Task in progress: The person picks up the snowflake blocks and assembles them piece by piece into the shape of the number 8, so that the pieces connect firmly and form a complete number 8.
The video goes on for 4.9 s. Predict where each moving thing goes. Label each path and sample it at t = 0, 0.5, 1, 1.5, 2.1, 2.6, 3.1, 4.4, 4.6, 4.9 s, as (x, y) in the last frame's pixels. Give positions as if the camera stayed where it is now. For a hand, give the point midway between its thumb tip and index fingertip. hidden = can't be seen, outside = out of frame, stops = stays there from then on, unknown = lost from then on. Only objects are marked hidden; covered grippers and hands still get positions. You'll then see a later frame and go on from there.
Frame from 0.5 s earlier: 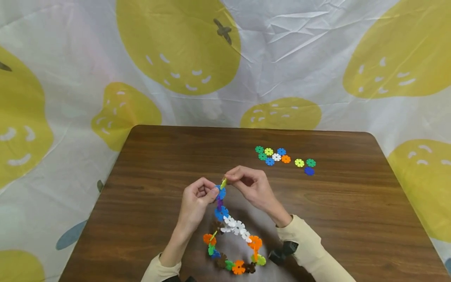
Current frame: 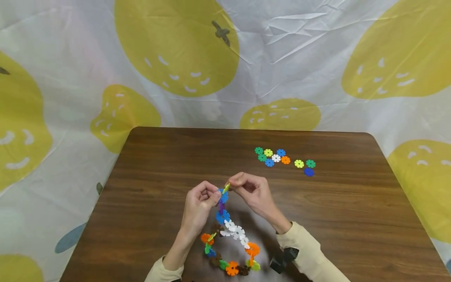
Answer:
multicolored snowflake block assembly: (232, 230) (233, 227) (229, 228) (227, 228) (228, 225) (228, 224) (226, 226) (224, 216) stops
blue snowflake block: (222, 196) (221, 195) (218, 197) (219, 197) (220, 195) (221, 194) (219, 195) (214, 196) (214, 196) (210, 197)
lime yellow snowflake block: (226, 188) (225, 188) (222, 189) (224, 189) (225, 187) (225, 187) (224, 188) (217, 188) (217, 188) (212, 188)
blue snowflake block: (269, 163) (269, 163) (269, 163) (269, 165) (262, 178) (243, 174) (231, 178) (222, 177) (221, 178) (216, 178)
left hand: (223, 190) (222, 190) (219, 192) (220, 192) (221, 190) (221, 189) (220, 190) (223, 176) (222, 175) (217, 175)
right hand: (233, 184) (244, 165) (268, 158) (268, 164) (262, 174) (245, 171) (234, 174) (228, 174) (228, 175) (234, 170)

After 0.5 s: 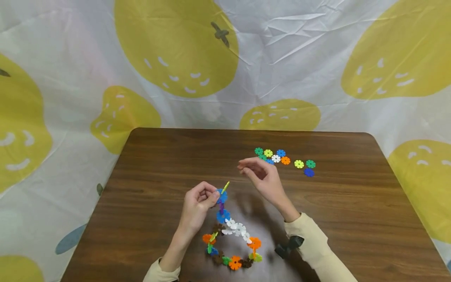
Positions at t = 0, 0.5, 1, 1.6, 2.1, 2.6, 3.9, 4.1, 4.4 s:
multicolored snowflake block assembly: (233, 228) (228, 229) (227, 229) (227, 226) (228, 225) (226, 226) (224, 216) stops
purple snowflake block: (222, 208) (218, 209) (218, 209) (219, 207) (219, 206) (217, 206) (214, 203) stops
blue snowflake block: (221, 196) (218, 197) (219, 198) (220, 196) (221, 195) (219, 195) (214, 197) (214, 197) (210, 197)
lime yellow snowflake block: (225, 188) (222, 190) (223, 190) (224, 188) (225, 188) (223, 188) (217, 189) (217, 189) (212, 188)
blue snowflake block: (271, 161) (271, 161) (268, 166) (262, 178) (242, 174) (230, 178) (221, 177) (220, 178) (215, 179)
left hand: (222, 191) (219, 192) (219, 193) (221, 190) (221, 190) (220, 190) (222, 177) (222, 176) (217, 176)
right hand: (244, 165) (268, 158) (268, 165) (261, 174) (245, 171) (234, 175) (227, 175) (228, 176) (234, 171)

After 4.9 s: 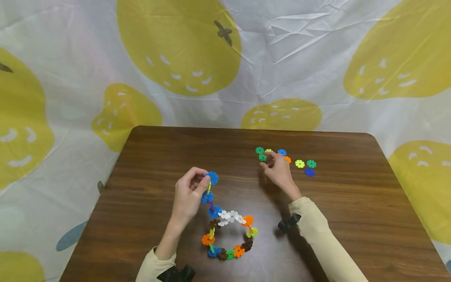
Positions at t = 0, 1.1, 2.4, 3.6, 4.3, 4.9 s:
lime yellow snowflake block: hidden (209, 190) (213, 191) (215, 197) stops
blue snowflake block: hidden (213, 180) (216, 182) (218, 188) stops
green snowflake block: (262, 157) (258, 176) (229, 176) (224, 183) stops
green snowflake block: (259, 150) (259, 150) (259, 150) (259, 150) (260, 150) (256, 159)

